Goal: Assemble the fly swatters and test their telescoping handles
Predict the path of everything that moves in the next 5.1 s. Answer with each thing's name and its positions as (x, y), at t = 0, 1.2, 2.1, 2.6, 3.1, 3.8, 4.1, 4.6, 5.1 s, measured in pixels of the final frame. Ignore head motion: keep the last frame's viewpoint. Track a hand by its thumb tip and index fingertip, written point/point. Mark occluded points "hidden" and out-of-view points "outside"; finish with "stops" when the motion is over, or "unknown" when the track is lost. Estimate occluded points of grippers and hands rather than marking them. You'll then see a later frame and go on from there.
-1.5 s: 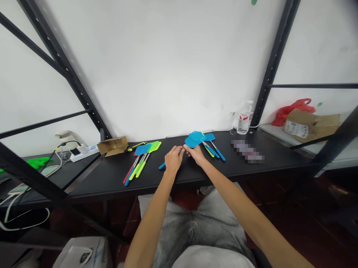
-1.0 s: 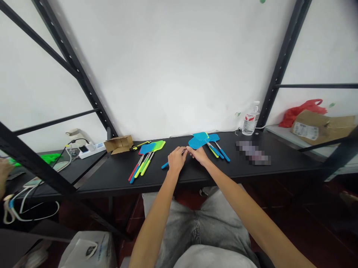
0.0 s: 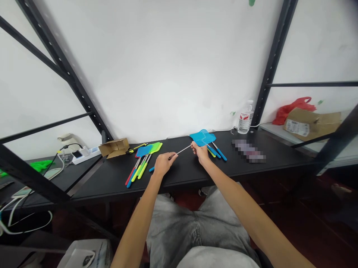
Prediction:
blue telescopic fly swatter: (183, 150) (192, 147) (191, 147) (190, 148) (188, 148) (189, 149) (189, 149) (192, 147) (192, 146)
right hand: (192, 142)/(192, 145) (184, 149)/(184, 155) (187, 146)/(185, 151) (186, 146)/(185, 155) (189, 144)/(187, 151) (184, 149)/(183, 156) (188, 145)/(185, 150) (198, 138)/(193, 144) (184, 149)/(184, 155)

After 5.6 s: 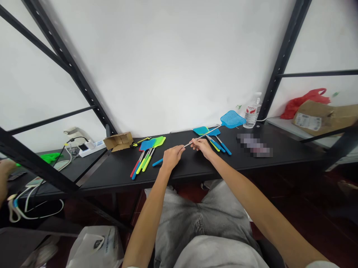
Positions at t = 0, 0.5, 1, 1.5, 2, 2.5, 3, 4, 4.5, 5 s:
blue telescopic fly swatter: (199, 138) (201, 137) (204, 138) (201, 138) (194, 139) (184, 141) (183, 141) (183, 140) (189, 142) (193, 141)
left hand: (184, 149)/(185, 147) (182, 150)/(182, 148) (173, 150)/(172, 149) (158, 154)/(161, 148) (156, 152)/(160, 148) (158, 151)/(162, 148) (158, 152)/(162, 149) (158, 152)/(162, 149) (164, 152)/(167, 149) (172, 148)/(172, 148)
right hand: (192, 139)/(190, 144) (200, 133)/(197, 139) (211, 129)/(206, 136) (216, 129)/(206, 136) (199, 135)/(198, 141) (198, 136)/(196, 141) (199, 136)/(196, 140) (210, 130)/(207, 134) (217, 128)/(211, 133) (224, 129)/(213, 130)

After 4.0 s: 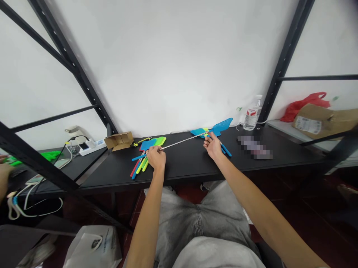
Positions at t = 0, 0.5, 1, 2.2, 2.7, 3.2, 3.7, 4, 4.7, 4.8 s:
blue telescopic fly swatter: (183, 141) (189, 142) (193, 142) (187, 144) (197, 142) (197, 143) (197, 143) (198, 142) (199, 134) (198, 136)
left hand: (158, 152)/(163, 149) (164, 152)/(168, 149) (173, 148)/(172, 148) (179, 147)/(178, 147) (183, 148)/(182, 145) (176, 153)/(174, 155) (178, 153)/(177, 155) (185, 152)/(183, 154) (187, 153)/(184, 157) (187, 154)/(184, 157)
right hand: (211, 131)/(208, 135) (217, 129)/(212, 134) (224, 131)/(213, 131) (203, 133)/(195, 140) (210, 132)/(204, 138) (213, 131)/(207, 139) (207, 132)/(200, 141) (202, 134)/(194, 142) (193, 140)/(191, 143) (195, 138)/(193, 142)

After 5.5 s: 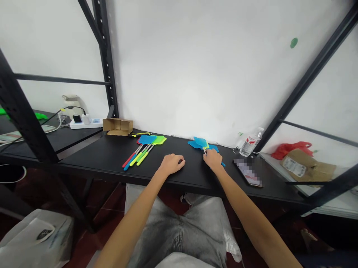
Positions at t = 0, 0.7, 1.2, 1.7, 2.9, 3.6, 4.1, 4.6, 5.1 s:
blue telescopic fly swatter: (205, 150) (203, 151) (201, 153) (205, 153) (204, 153) (210, 155) (215, 155) (216, 158) (216, 158)
left hand: (184, 161)/(183, 162) (184, 161)/(183, 162) (184, 161)/(183, 162) (184, 161)/(183, 163) (183, 161)/(183, 162) (183, 161)/(182, 162) (183, 161)/(182, 162) (162, 151)/(160, 148) (155, 151)/(156, 149)
right hand: (205, 155)/(207, 153) (206, 158)/(212, 157) (204, 158)/(209, 153) (206, 160)/(208, 153) (208, 157)/(207, 153) (209, 165)/(206, 159) (212, 166)/(210, 159) (213, 170)/(209, 163) (213, 169)/(210, 163)

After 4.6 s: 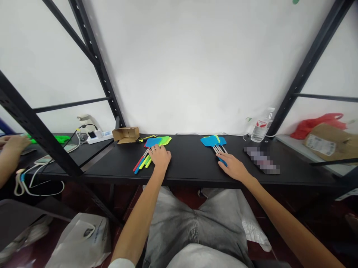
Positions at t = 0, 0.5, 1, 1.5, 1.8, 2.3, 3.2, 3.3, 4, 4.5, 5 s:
green telescopic fly swatter: (158, 150) (162, 150) (164, 144) (191, 145) (191, 146) (191, 147) (193, 144) (193, 144) (197, 142) (198, 142) (202, 141)
left hand: (167, 151)/(164, 148) (160, 152)/(162, 149) (163, 148)/(164, 143) (190, 148)/(189, 145) (191, 148)/(190, 147) (192, 148)/(189, 148) (187, 151)/(186, 148) stops
right hand: (220, 162)/(216, 155) (220, 162)/(217, 155) (220, 160)/(217, 154) (192, 144)/(189, 146) (191, 142)/(191, 147) (192, 142)/(192, 144) (188, 145)/(188, 150) (188, 145)/(188, 151) (201, 137)/(197, 141) (191, 144)/(189, 151) (198, 138)/(195, 144)

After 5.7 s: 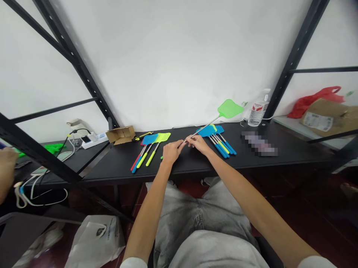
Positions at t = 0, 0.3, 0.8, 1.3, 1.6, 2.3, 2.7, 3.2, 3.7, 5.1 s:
green telescopic fly swatter: (201, 130) (202, 128) (204, 129) (206, 125) (207, 126) (204, 131) (202, 132) (198, 132) (184, 137) (171, 142)
left hand: (185, 144)/(184, 142) (186, 143)/(184, 142) (184, 145)/(183, 143) (183, 145)/(182, 142) (185, 143)/(184, 141) (173, 146)/(172, 144) (165, 145)/(166, 144) (154, 143)/(156, 141) (152, 146)/(156, 144) (152, 146)/(156, 144)
right hand: (186, 138)/(185, 143) (188, 135)/(187, 140) (197, 128)/(195, 135) (191, 134)/(189, 137) (191, 133)/(190, 138) (199, 127)/(197, 133) (203, 126)/(199, 131) (204, 126)/(201, 130) (195, 130)/(192, 136) (212, 127)/(210, 131)

